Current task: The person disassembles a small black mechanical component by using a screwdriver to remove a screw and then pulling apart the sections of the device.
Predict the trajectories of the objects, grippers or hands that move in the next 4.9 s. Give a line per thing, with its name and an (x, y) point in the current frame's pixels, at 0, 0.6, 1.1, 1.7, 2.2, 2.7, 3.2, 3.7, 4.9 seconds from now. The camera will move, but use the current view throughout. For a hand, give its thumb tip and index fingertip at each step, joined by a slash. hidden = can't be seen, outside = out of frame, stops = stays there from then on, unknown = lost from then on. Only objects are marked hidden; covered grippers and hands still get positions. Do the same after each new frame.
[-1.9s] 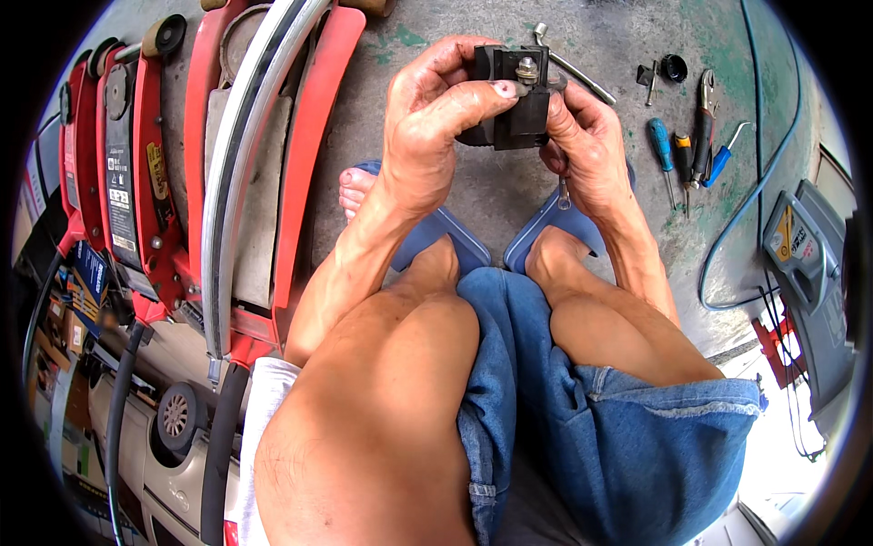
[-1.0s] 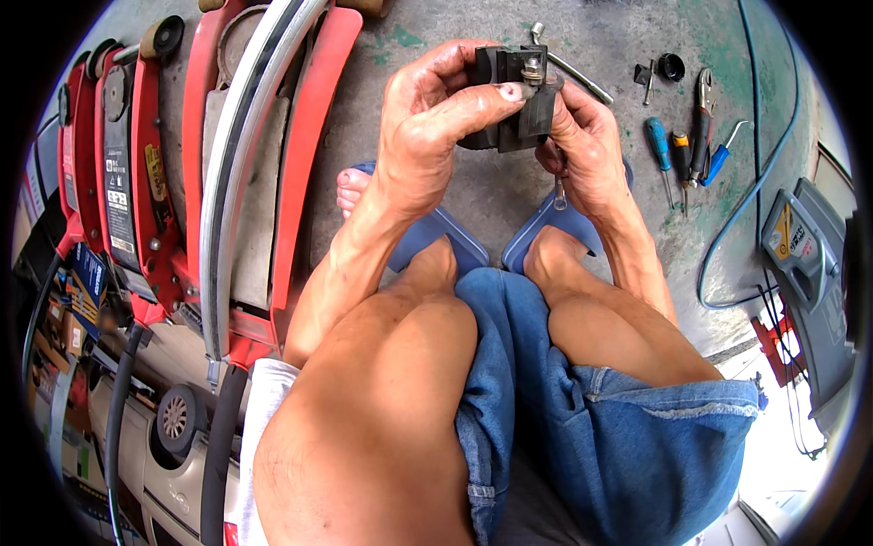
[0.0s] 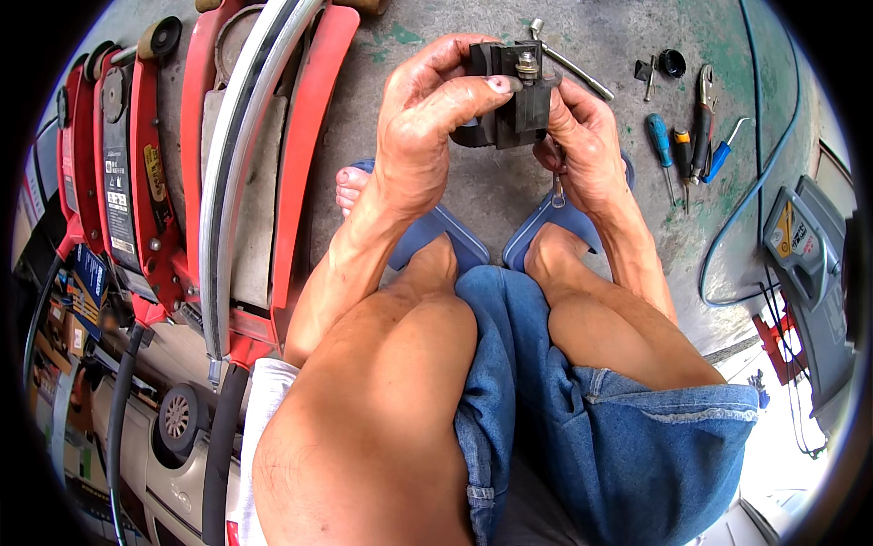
black plastic mounting bracket with bolt: (507, 96) (507, 97) (508, 97) (510, 99) (507, 100) (509, 100) (505, 97) (504, 112) (502, 114)
small silver combination wrench: (557, 167) (556, 168) (557, 167) (558, 167) (557, 167) (556, 168) (558, 169) (562, 181) (561, 184)
right hand: (545, 87)/(521, 104) (541, 87)/(529, 114) (543, 88)/(522, 100) (546, 88)/(518, 93) (540, 91)/(514, 90) (544, 93)/(514, 90) (544, 83)/(529, 117) (532, 80)/(518, 127) (526, 79)/(511, 124)

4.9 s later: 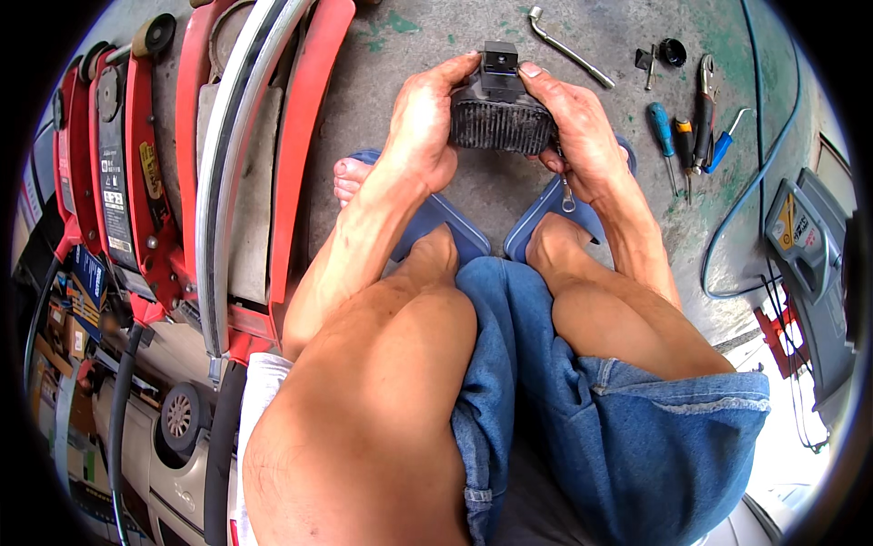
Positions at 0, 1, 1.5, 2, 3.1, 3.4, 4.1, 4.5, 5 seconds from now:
black plastic mounting bracket with bolt: (502, 101) (503, 100) (502, 96) (503, 72) (504, 69) (506, 81) (505, 88) (505, 85) (504, 93)
small silver combination wrench: (563, 172) (565, 172) (565, 176) (557, 100) (562, 98) (564, 97) (570, 94) (566, 100) (569, 91)
left hand: (465, 55)/(490, 61) (468, 53)/(492, 58) (466, 46)/(493, 51) (548, 96)/(514, 59) (551, 124)/(510, 45) (549, 136)/(513, 50) (545, 143)/(515, 48) (542, 131)/(516, 42) (539, 157)/(517, 35)
right hand: (526, 65)/(512, 111) (527, 66)/(513, 112) (526, 68)/(516, 113) (512, 103)/(544, 111) unknown

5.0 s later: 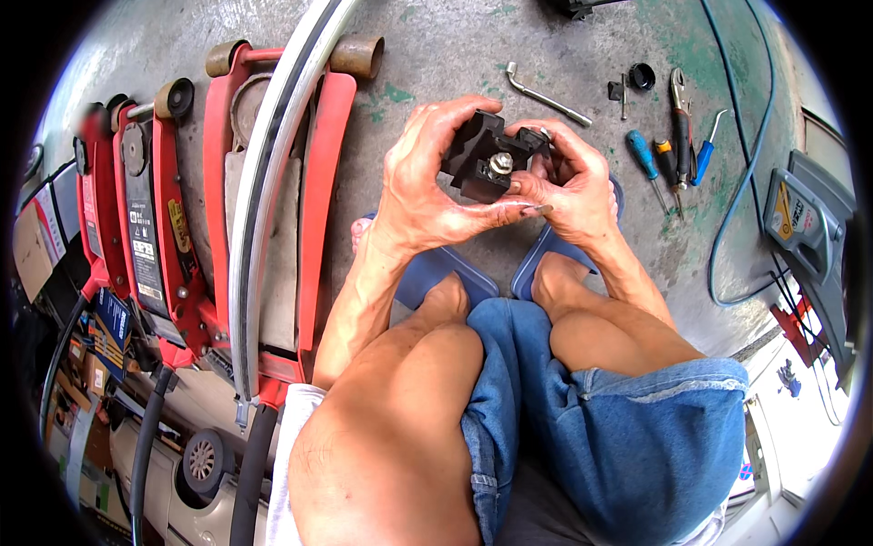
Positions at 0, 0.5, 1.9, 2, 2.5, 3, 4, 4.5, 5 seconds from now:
black plastic mounting bracket with bolt: (487, 154) (509, 174) (529, 192) (529, 191) (511, 148) (511, 150) (507, 152) stops
small silver combination wrench: (544, 142) (556, 141) (574, 151) (570, 151) (548, 229) (550, 242) (548, 239) (553, 216) (558, 210)
left hand: (523, 206)/(489, 105) (531, 208)/(510, 120) (544, 231)/(529, 133) (542, 233)/(530, 136) (545, 207)/(497, 103) (548, 186)/(498, 106) (531, 178)/(496, 108) (528, 181)/(512, 117) (520, 166)/(520, 124)
right hand: (499, 184)/(509, 135) (506, 194)/(520, 128) (539, 195)/(535, 128) (530, 197)/(533, 131) (559, 122)/(511, 144) (560, 123)/(514, 144) (560, 119)/(522, 166) (526, 165)/(510, 168) (531, 163)/(510, 167)

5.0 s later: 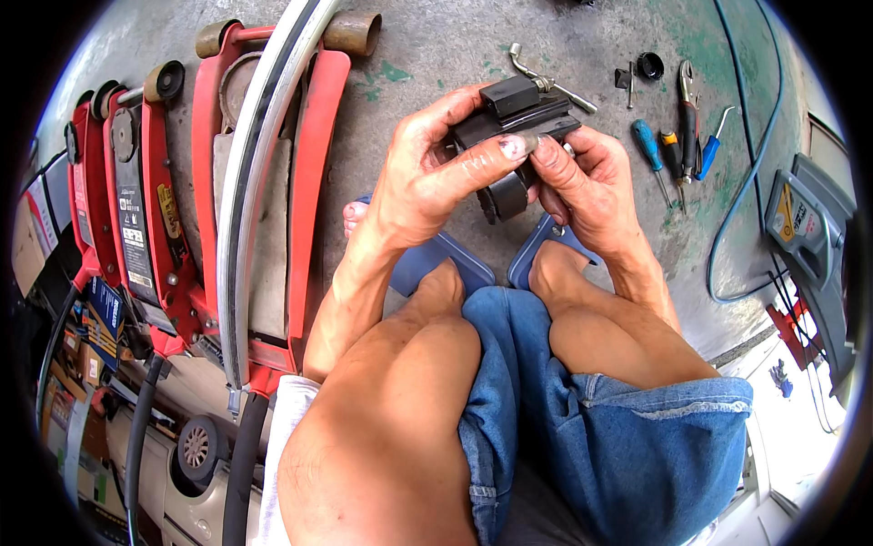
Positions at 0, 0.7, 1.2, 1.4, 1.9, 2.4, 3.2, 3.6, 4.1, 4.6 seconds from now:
black plastic mounting bracket with bolt: (507, 138) (496, 147) (491, 184) (499, 192) (496, 122) (502, 123) (446, 131) (443, 139) (461, 134) (449, 113)
small silver combination wrench: (562, 198) (558, 179) (563, 220) (581, 213) (594, 144) (571, 159) (594, 141) (514, 128) (510, 123) (505, 114)
left hand: (524, 148)/(524, 105) (500, 112)/(517, 117) (497, 209)/(537, 172) (471, 232)/(528, 183) (523, 180)/(508, 117) (506, 152)/(486, 101) (463, 169)/(442, 135) (452, 178)/(425, 150) (465, 161)/(435, 129) (453, 141)/(419, 105)
right hand: (535, 146)/(512, 151) (499, 169)/(510, 162) (505, 228)/(515, 208) (524, 230)/(537, 213) (540, 145)/(536, 124) (498, 164)/(523, 118) (596, 82)/(576, 87) (530, 148)/(518, 122) (544, 157)/(528, 125) (542, 154)/(526, 117)

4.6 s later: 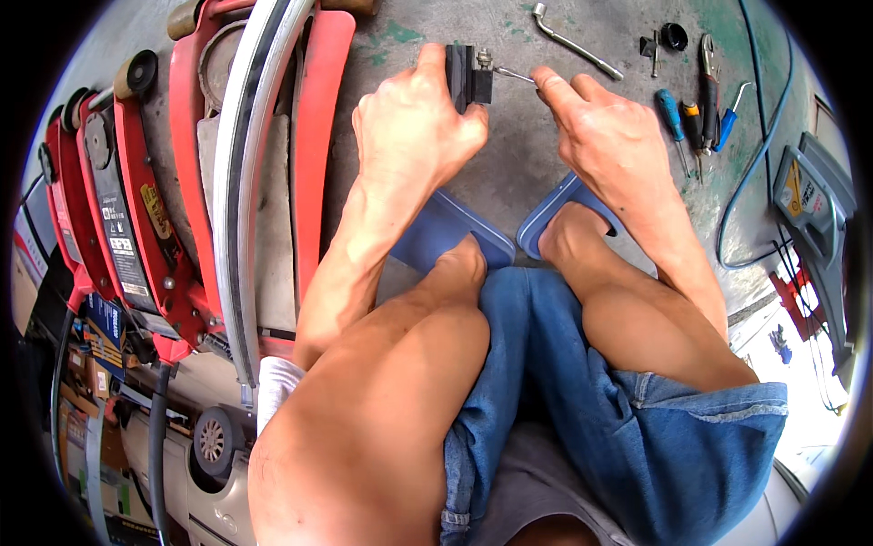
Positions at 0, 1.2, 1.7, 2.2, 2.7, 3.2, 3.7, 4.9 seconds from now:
black plastic mounting bracket with bolt: (464, 78) (448, 80) (452, 93) (454, 100) (454, 102) (445, 84) (453, 74) (459, 88)
small silver combination wrench: (528, 79) (485, 68) (487, 83) (491, 99) (491, 100) (481, 77) (502, 71) (490, 87)
left hand: (471, 108)/(428, 69) (455, 102)/(426, 83) (457, 114)/(433, 95) (456, 126)/(441, 111) (456, 129)/(441, 112) (445, 106)/(423, 90) (448, 90)/(430, 81) (458, 117)/(445, 99)
right hand: (569, 122)/(552, 83) (519, 88)/(517, 75) (495, 91)/(511, 88) (492, 100)/(514, 102) (489, 100)/(512, 103) (484, 81)/(505, 88) (533, 90)/(530, 82) (501, 96)/(523, 104)

